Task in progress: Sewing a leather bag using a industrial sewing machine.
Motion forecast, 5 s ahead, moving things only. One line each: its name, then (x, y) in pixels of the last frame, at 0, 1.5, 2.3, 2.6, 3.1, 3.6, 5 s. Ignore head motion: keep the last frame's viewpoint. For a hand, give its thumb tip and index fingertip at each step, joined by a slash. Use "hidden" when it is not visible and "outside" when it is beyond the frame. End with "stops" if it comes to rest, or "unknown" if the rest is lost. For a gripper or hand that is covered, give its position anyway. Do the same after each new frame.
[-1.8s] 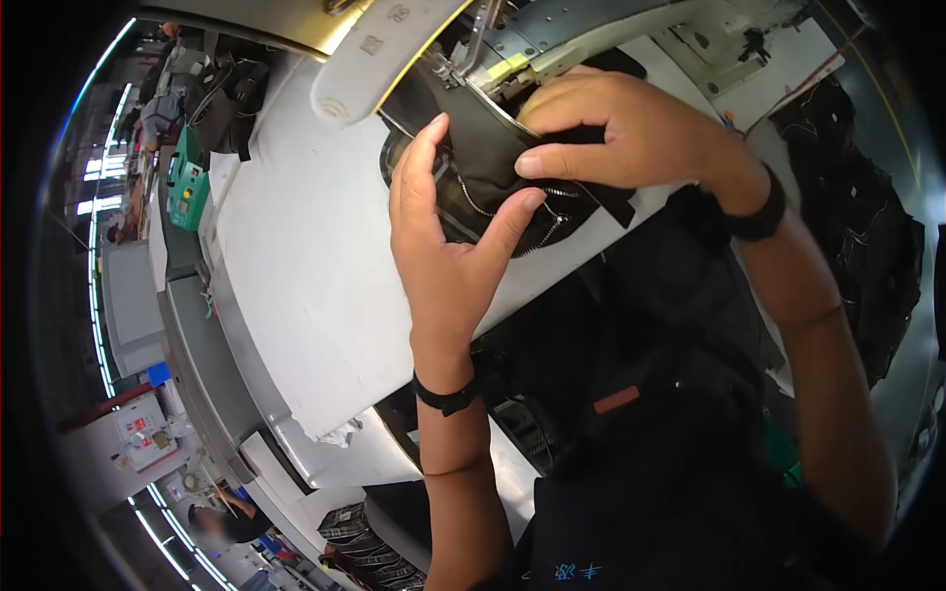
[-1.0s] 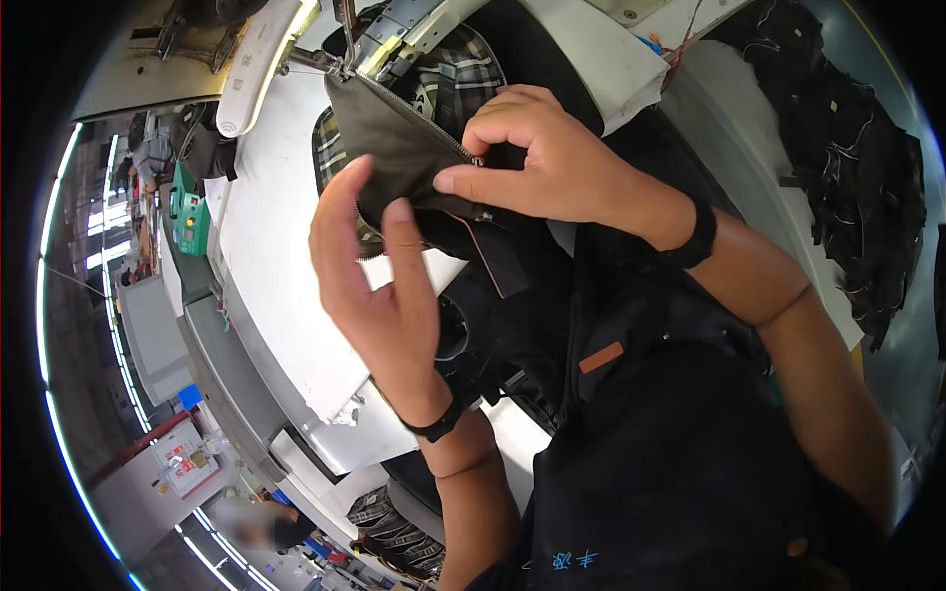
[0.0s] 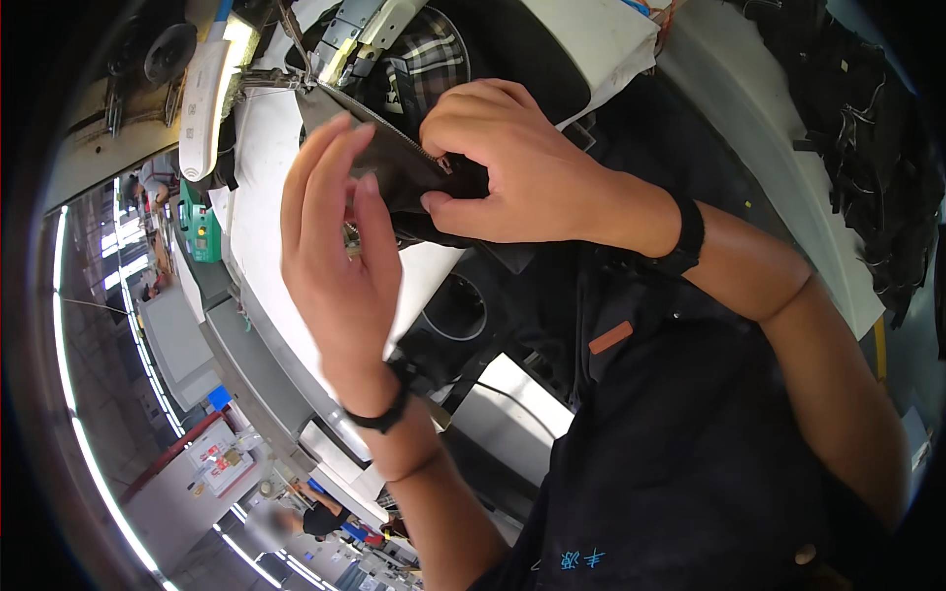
dark leather zipper bag with plaid lining: (402, 165) (459, 165) (442, 175) (449, 160) (424, 173) (441, 179) (430, 180)
left hand: (358, 176)/(349, 148) (435, 177)/(431, 154) (391, 184)/(396, 163) (401, 178)/(411, 164) (407, 159)/(409, 130) (398, 163)/(397, 145) (411, 159)/(407, 142)
right hand: (435, 203)/(446, 165) (441, 195)/(435, 149) (437, 205)/(434, 163) (440, 192)/(438, 143) (443, 197)/(429, 154) (454, 128)/(459, 109) (450, 204)/(499, 195)

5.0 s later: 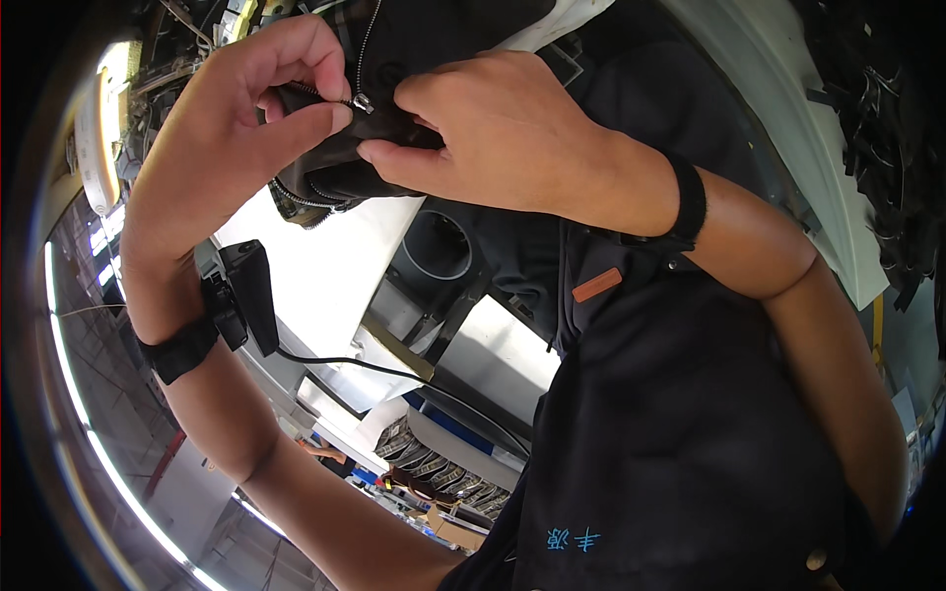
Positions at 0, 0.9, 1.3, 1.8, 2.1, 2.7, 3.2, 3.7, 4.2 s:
dark leather zipper bag with plaid lining: (362, 136) (330, 133) (303, 111) (300, 118) (296, 123) (300, 113) (299, 122) (287, 135) (296, 121)
left hand: (334, 117)/(327, 99) (293, 91)/(288, 59) (353, 162)/(334, 135) (338, 165)/(330, 153) (343, 165)/(324, 158) (315, 127)/(254, 107) (267, 150)/(262, 113) (255, 156)/(245, 118) (251, 132)/(245, 98)
right hand: (391, 158)/(451, 140) (356, 131)/(361, 103) (368, 137)/(378, 113) (362, 128)/(379, 112) (358, 133)/(377, 115) (367, 128)/(387, 117) (352, 138)/(368, 124) (332, 153)/(343, 136) (321, 114)/(344, 102)

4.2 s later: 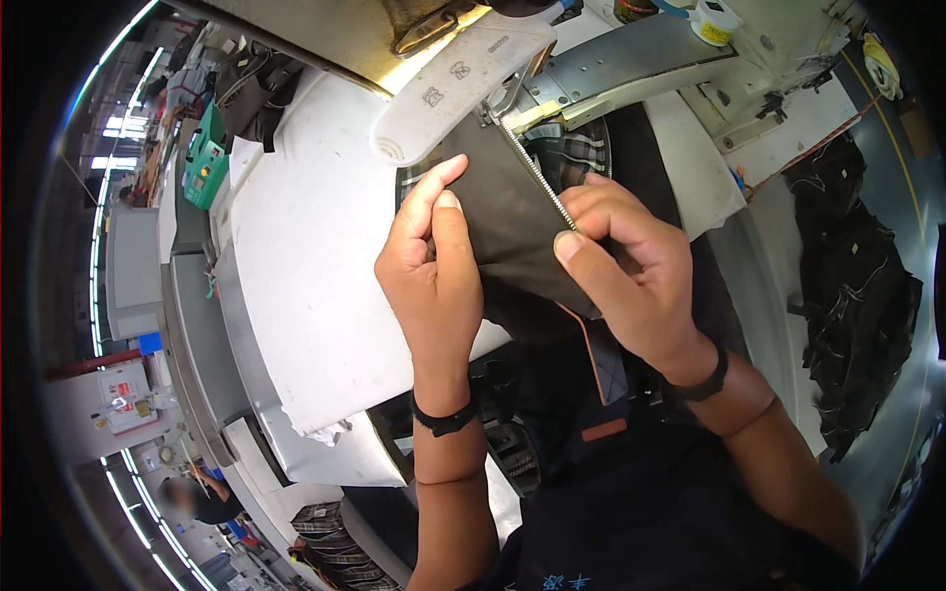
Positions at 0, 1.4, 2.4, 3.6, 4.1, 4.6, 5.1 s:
dark leather zipper bag with plaid lining: (514, 229) (503, 200) (542, 212) (545, 204) (559, 201) (558, 197) (565, 195)
left hand: (446, 196)/(456, 160) (481, 137)/(443, 96) (515, 196)/(507, 163) (503, 176)/(492, 137) (506, 193)/(488, 163) (500, 177)/(473, 147) (492, 167)/(469, 141)
right hand: (558, 247)/(575, 249) (515, 153)/(517, 172) (556, 168)/(549, 149) (563, 170)/(569, 167) (573, 166)/(574, 153) (580, 157)/(581, 147) (582, 140)/(583, 133)

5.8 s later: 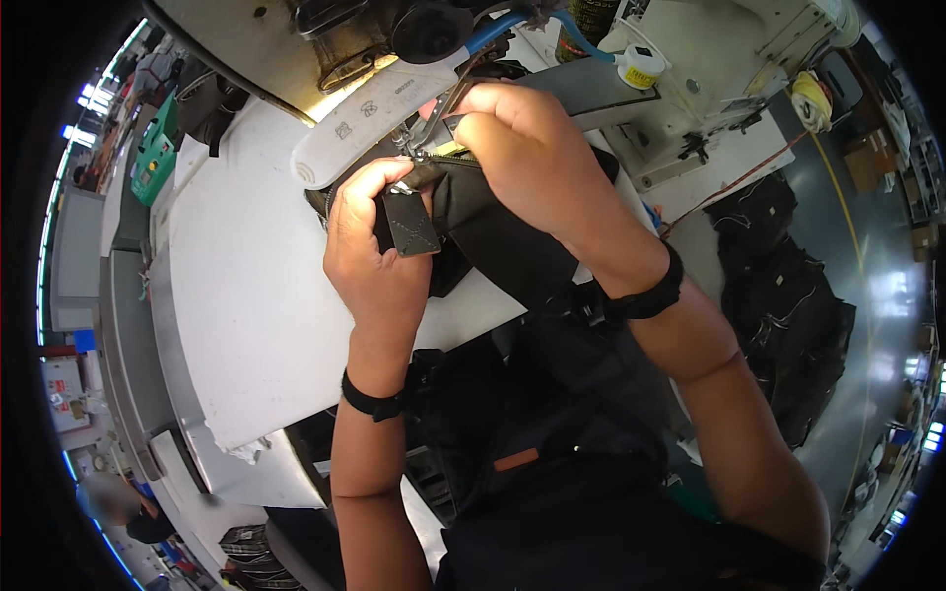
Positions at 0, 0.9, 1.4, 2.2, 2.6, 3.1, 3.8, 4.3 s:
dark leather zipper bag with plaid lining: (495, 236) (512, 238) (510, 217) (522, 222) (524, 215) (523, 217) (521, 227) (530, 226)
left hand: (422, 191)/(399, 167) (428, 200)/(413, 178) (406, 178)/(405, 168) (423, 159)/(409, 162) (431, 160)/(420, 156) (433, 150)/(419, 153) (423, 152)/(401, 141) (414, 186)/(402, 159)
right hand: (467, 134)/(440, 138) (488, 101)/(507, 104) (471, 94)/(489, 99) (471, 117)/(491, 127) (450, 122)/(448, 123) (459, 119)/(460, 101) (454, 116)/(454, 112) (448, 114)/(452, 109)

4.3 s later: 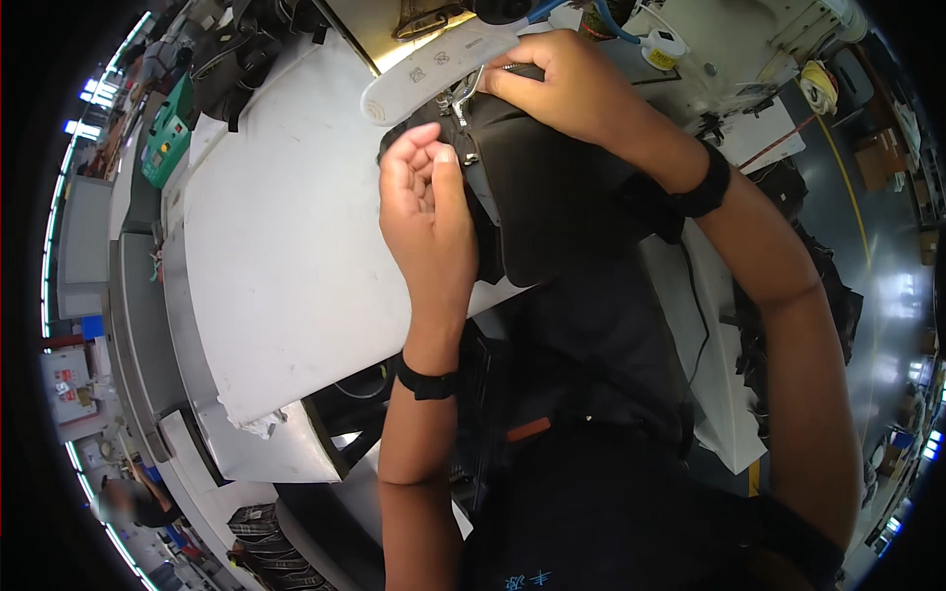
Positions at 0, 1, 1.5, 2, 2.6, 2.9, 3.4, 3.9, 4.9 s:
left hand: (450, 150)/(438, 125) (450, 176)/(465, 140) (449, 169)/(462, 134) (447, 175)/(464, 131) (452, 169)/(468, 127) (454, 163)/(467, 127) (455, 157)/(464, 128) stops
right hand: (484, 84)/(486, 80) (486, 79)/(496, 80) (492, 80)/(505, 80) (491, 81)/(506, 77) (496, 77)/(524, 81) (499, 77)/(530, 83) (510, 72)/(505, 50) (506, 78)/(534, 84) (509, 77)/(529, 80)

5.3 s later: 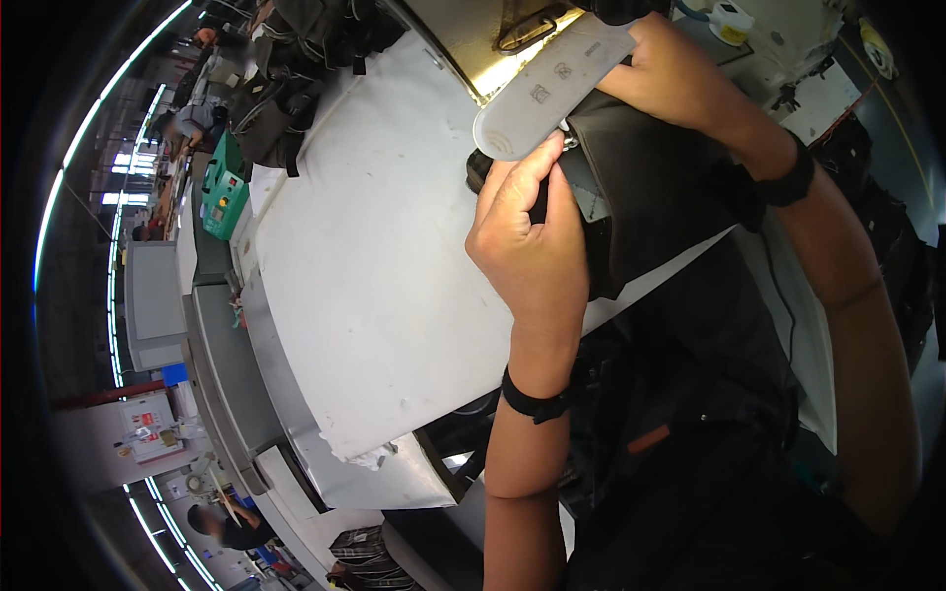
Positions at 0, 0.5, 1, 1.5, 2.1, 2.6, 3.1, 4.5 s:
dark leather zipper bag with plaid lining: (653, 189) (648, 188) (621, 230) (607, 247) (634, 233) (616, 228) (629, 214) (637, 188)
left hand: (554, 167)/(552, 135) (548, 165)/(546, 133) (491, 193)/(487, 160) (520, 147)/(499, 125) (535, 149)/(505, 131) (536, 140)/(504, 126) (531, 135)/(499, 123) (510, 141)/(494, 116)
right hand: (585, 74)/(603, 74) (580, 70)/(600, 70) (619, 147)/(622, 132) (593, 147)/(598, 159) (592, 119)/(633, 134) (615, 110)/(642, 125) (605, 97)/(632, 102) unknown

